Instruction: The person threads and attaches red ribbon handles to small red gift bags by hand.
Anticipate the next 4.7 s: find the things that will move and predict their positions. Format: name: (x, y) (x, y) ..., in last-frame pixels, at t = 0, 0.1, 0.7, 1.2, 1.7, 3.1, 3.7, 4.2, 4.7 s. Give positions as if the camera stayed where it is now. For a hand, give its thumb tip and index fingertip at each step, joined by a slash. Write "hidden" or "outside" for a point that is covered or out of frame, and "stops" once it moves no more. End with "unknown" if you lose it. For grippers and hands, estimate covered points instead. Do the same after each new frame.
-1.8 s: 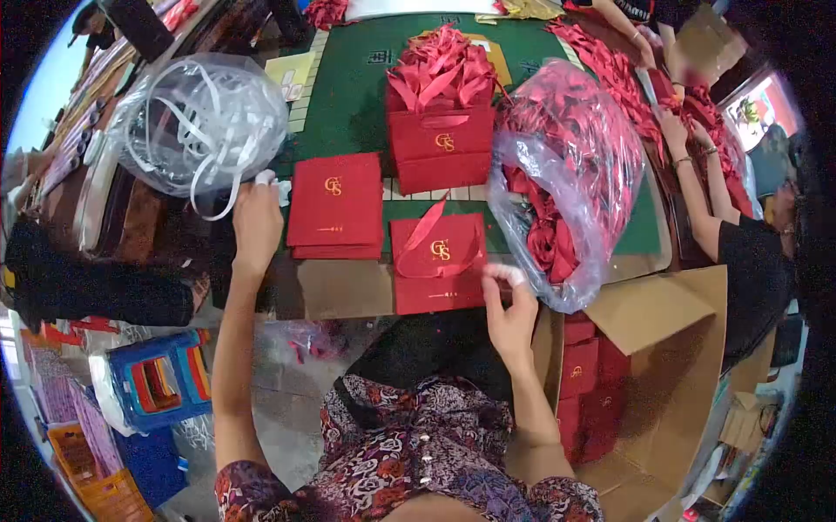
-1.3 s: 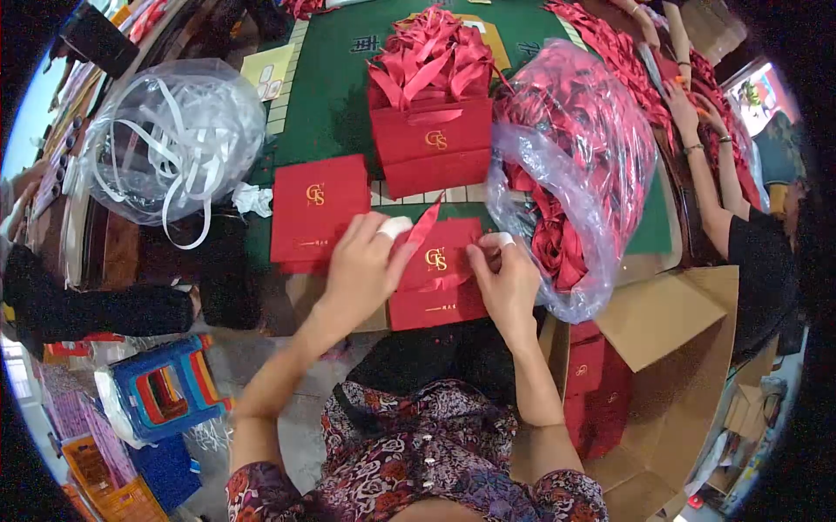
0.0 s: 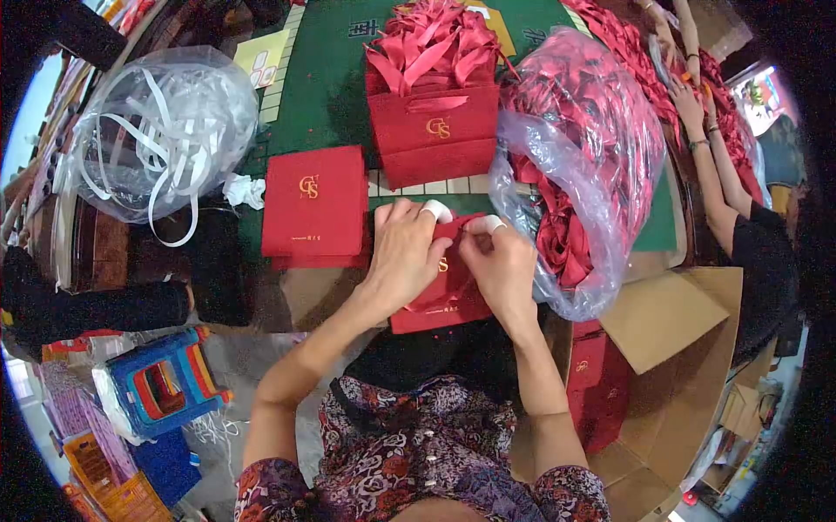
small red gift bag: (439, 274) (439, 274) (443, 275) (435, 281) (427, 281) (440, 288) (434, 293) (439, 295) (455, 294)
red satin ribbon: (438, 303) (438, 304) (443, 302) (435, 317) (444, 314) hidden (428, 287) (424, 300) (447, 294)
left hand: (444, 240)/(443, 215) (445, 242)/(446, 220) (443, 244)/(443, 228) (444, 253)/(447, 238) (452, 280)/(464, 269) (451, 271)/(454, 259) (400, 255)/(408, 229) (410, 263)/(409, 245) (414, 263)/(416, 253)
right hand: (469, 234)/(473, 228) (468, 237)/(473, 231) (464, 241)/(470, 236) (483, 224)/(488, 216) (472, 257)/(470, 260) (422, 234)/(419, 234) (449, 216)/(448, 217) (448, 270)/(444, 265) (450, 284)/(457, 280)

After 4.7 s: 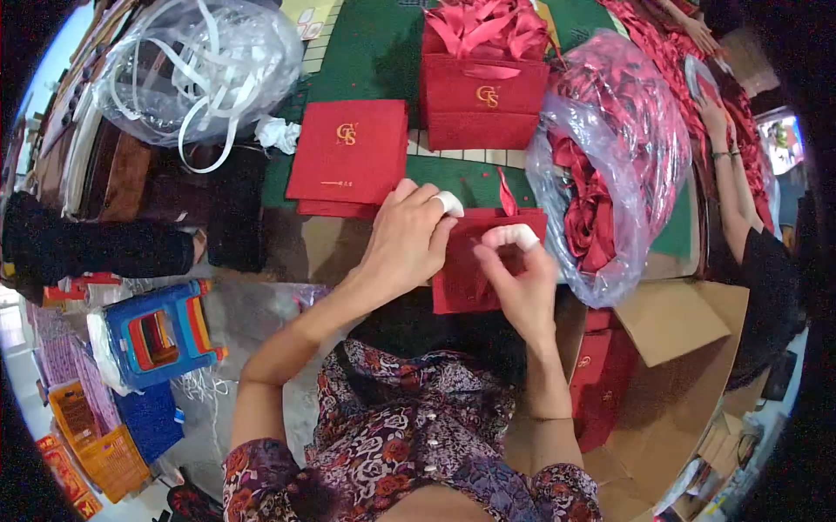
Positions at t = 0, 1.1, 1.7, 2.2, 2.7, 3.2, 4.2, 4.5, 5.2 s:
small red gift bag: (483, 260) (489, 260) (477, 277) (476, 277) (473, 277) (472, 278) (482, 253) (473, 293) (470, 291)
red satin ribbon: (481, 254) (484, 214) (483, 248) (481, 277) (477, 267) (476, 267) (477, 256) (501, 221) (480, 178)
left hand: (449, 221)/(452, 212) (453, 237)/(458, 220) (463, 268)/(474, 253) (462, 255)/(472, 245) (455, 232)/(453, 218) (469, 202)/(450, 199) (458, 252)/(442, 203) (448, 305)/(441, 257) (476, 353)/(478, 254)
right hand: (482, 247)/(490, 243) (470, 244)/(475, 234) (486, 242)/(483, 237) (479, 226)/(479, 232) (490, 206)/(499, 204) (495, 202)/(497, 196) (523, 181)/(515, 183) (542, 156)/(534, 158) (487, 233)/(500, 191)

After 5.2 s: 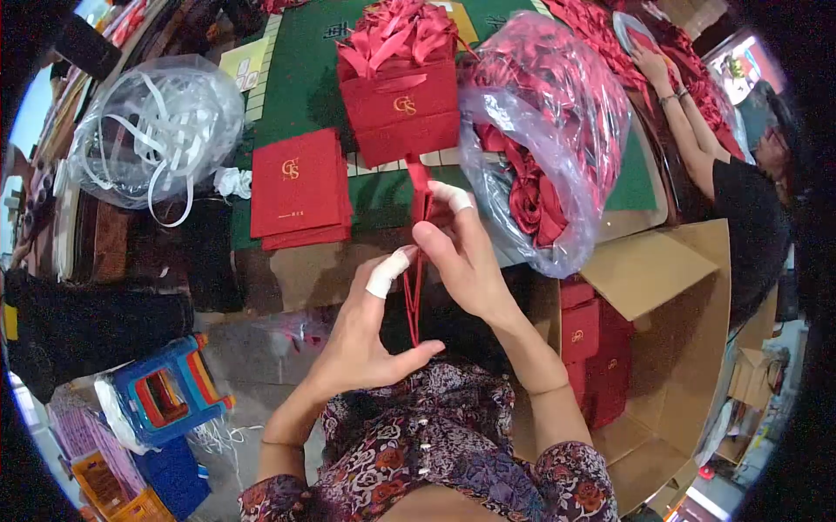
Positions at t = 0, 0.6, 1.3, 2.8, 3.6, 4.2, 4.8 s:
small red gift bag: (415, 284) (415, 253) (410, 240) stops
red satin ribbon: (418, 183) (390, 171) stops
red satin ribbon: hidden hidden (436, 209) (282, 267) (375, 274) (414, 272) (435, 273)
left hand: (434, 341)/(409, 248) (465, 311)/(450, 246) (396, 239)/(399, 228) (193, 289)/(216, 277) (367, 265)/(362, 253) (409, 263)/(408, 256) (382, 235)/(380, 223)
right hand: (419, 228)/(427, 188) (524, 228)/(526, 214) (419, 249)/(409, 234) (519, 162)/(512, 148) (375, 228)/(373, 220) (424, 255)/(420, 243) (466, 224)/(458, 214)

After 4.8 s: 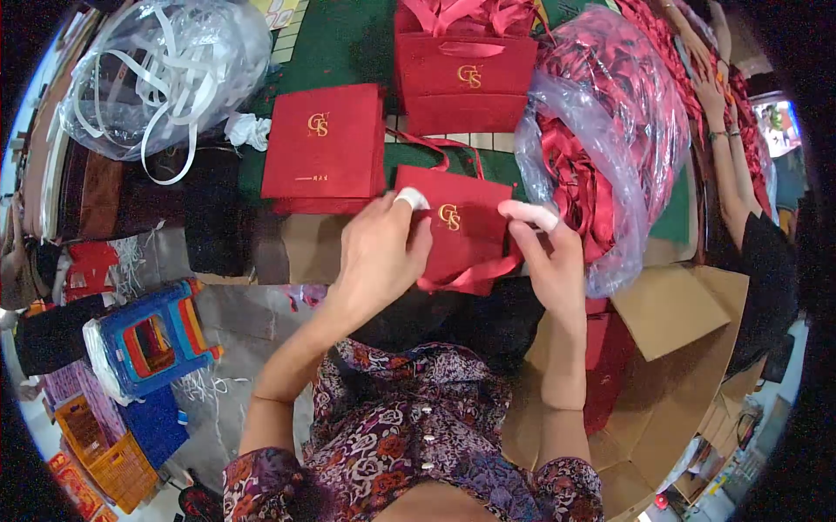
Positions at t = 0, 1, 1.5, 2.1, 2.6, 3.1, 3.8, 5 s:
small red gift bag: (448, 228) (451, 240) (455, 242) (453, 244) (456, 246) (459, 244) (474, 238) (475, 238)
red satin ribbon: (470, 274) (470, 283) (471, 289) (470, 291) (469, 300) (469, 289) (463, 220) (444, 197)
left hand: (419, 220)/(418, 206) (457, 200)/(465, 190) (461, 207)/(470, 199) (460, 205)/(464, 193) (464, 224)/(474, 209) (470, 213)/(478, 201) (454, 180)/(460, 165) (424, 207)/(420, 189)
right hand: (514, 227)/(508, 213) (489, 205)/(493, 197) (487, 207)/(499, 208) (490, 205)/(495, 191) (498, 204)/(499, 203) (495, 177)/(497, 183) (449, 241)/(459, 230) (456, 207)/(463, 203)

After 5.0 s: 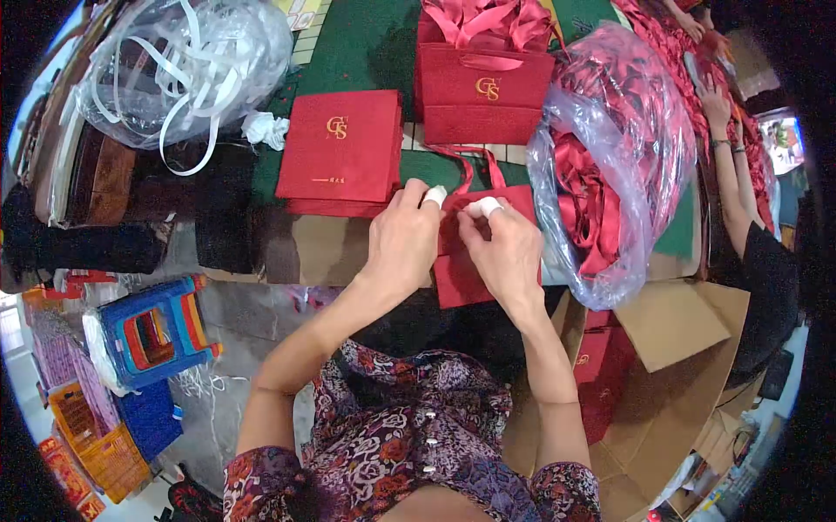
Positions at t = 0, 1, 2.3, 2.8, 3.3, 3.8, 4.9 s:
small red gift bag: (486, 247) (490, 258) (476, 273) (479, 276) (475, 269) (477, 264) (487, 88)
red satin ribbon: (470, 159) (470, 159) (470, 159) (470, 159) (470, 159) (524, 193) hidden
red satin ribbon: (457, 205) (466, 218) (478, 289) (479, 292) (473, 285) (466, 280) (481, 18)
left hand: (438, 214)/(435, 197) (453, 231)/(449, 213) (459, 214)/(458, 197) (466, 203)/(458, 194) (486, 209)/(480, 202) (486, 203)/(485, 189) (451, 81)/(434, 33)
right hand: (468, 215)/(475, 212) (480, 224)/(482, 213) (528, 174)/(525, 172) (512, 212)/(522, 212) (509, 207)/(508, 198) (508, 198)/(504, 195) (591, 166)/(582, 141)

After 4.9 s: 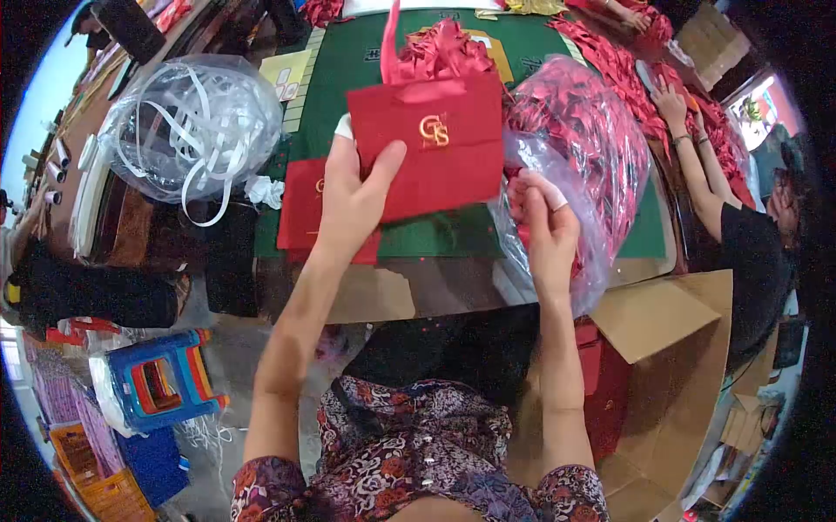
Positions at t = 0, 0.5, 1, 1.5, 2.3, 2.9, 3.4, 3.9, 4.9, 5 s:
small red gift bag: (428, 145) (446, 172) stops
small red gift bag: (320, 205) (320, 205) (328, 209) (387, 285) (431, 282) stops
red satin ribbon: (421, 89) (443, 136) stops
red satin ribbon: hidden hidden hidden hidden (492, 237) (415, 259) (399, 261) (414, 257) (442, 314) (442, 314)
left hand: (401, 144)/(387, 108) (423, 171)/(385, 142) (362, 257)/(338, 210) (420, 336)/(425, 308) (440, 312)/(442, 291) (382, 306)/(374, 293) (440, 299)/(440, 283) (451, 285)/(450, 272) (440, 258)/(439, 233) (440, 256)/(439, 234)
right hand: (532, 190)/(523, 171) (465, 213)/(471, 187) (458, 242)/(455, 223) (429, 274)/(434, 250) (500, 261)/(502, 249) (439, 302)/(441, 290) (453, 292)/(453, 272) (477, 275)/(474, 270) (467, 255)/(470, 250) (467, 254)/(470, 249)

